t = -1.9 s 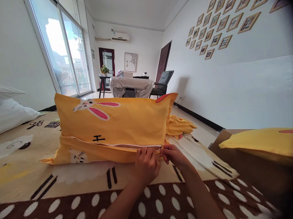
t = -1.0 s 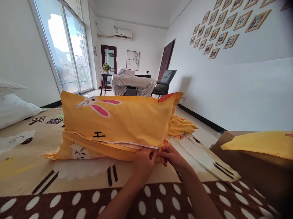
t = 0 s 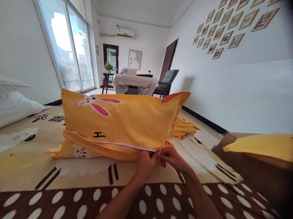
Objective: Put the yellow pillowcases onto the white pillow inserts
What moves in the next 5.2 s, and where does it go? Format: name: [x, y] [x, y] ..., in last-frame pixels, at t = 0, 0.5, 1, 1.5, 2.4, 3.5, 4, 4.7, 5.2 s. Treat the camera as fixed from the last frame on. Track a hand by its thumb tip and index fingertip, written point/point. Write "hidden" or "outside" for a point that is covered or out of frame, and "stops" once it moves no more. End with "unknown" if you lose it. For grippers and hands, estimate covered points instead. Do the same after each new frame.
pillow in yellow rabbit pillowcase: [119, 127] [119, 126] [119, 127] [119, 127] [119, 128] [115, 132] [117, 130] stops
left hand: [157, 152]/[159, 153] [157, 156]/[160, 156] [153, 154]/[156, 156] [141, 155]/[146, 153] [148, 154]/[148, 158] [130, 161]/[132, 163] [126, 159]/[127, 161] [120, 160]/[123, 163] [121, 158]/[122, 162]
right hand: [156, 155]/[160, 162] [159, 149]/[161, 158] [161, 149]/[166, 158] [162, 154]/[168, 162] [151, 155]/[151, 159] [136, 161]/[133, 165] [142, 161]/[140, 166] [134, 158]/[131, 156] [130, 158]/[127, 159]

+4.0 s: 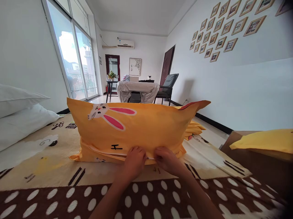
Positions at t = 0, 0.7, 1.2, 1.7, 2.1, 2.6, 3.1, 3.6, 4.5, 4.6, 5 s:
left hand: [144, 156]/[145, 159] [140, 157]/[142, 160] [141, 155]/[141, 159] [132, 153]/[133, 153] [126, 150]/[127, 154] [125, 158]/[125, 161] [127, 159]/[129, 160] [114, 156]/[116, 159] [106, 161]/[110, 162] [106, 161]/[109, 162] [99, 156]/[99, 160]
right hand: [158, 158]/[157, 162] [151, 156]/[148, 154] [148, 156]/[145, 157] [150, 155]/[147, 157] [151, 156]/[147, 158] [146, 161]/[144, 161] [131, 158]/[128, 158] [132, 160]/[129, 158] [115, 161]/[114, 161] [115, 160]/[114, 160] [116, 158]/[111, 159]

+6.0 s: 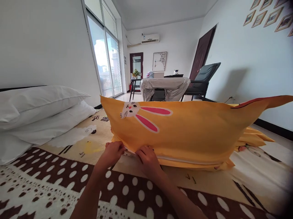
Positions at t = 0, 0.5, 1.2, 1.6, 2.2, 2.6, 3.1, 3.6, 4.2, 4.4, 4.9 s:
pillow in yellow rabbit pillowcase: [168, 133] [169, 134] [169, 133] [169, 133] [169, 133] [170, 133] [169, 133] [169, 132] [171, 139] [172, 140] [165, 134]
left hand: [123, 148]/[123, 153] [121, 145]/[121, 149] [123, 145]/[122, 148] [125, 145]/[125, 146] [125, 145]/[125, 150] [125, 144]/[125, 147] [125, 143]/[126, 148] [121, 146]/[119, 152] [122, 153]/[122, 156] [129, 160]/[135, 155] [131, 147]/[133, 151]
right hand: [138, 153]/[136, 156] [138, 153]/[137, 157] [139, 153]/[139, 157] [139, 153]/[139, 157] [139, 153]/[138, 157] [140, 152]/[139, 156] [138, 153]/[138, 155] [137, 155]/[138, 151] [142, 157]/[143, 161] [142, 156]/[142, 160] [146, 153]/[144, 152]

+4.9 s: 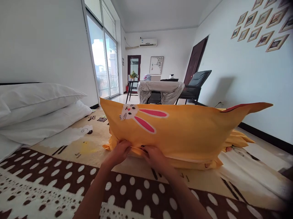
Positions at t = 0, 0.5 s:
right hand: [144, 153]/[142, 152] [202, 160]/[199, 158]

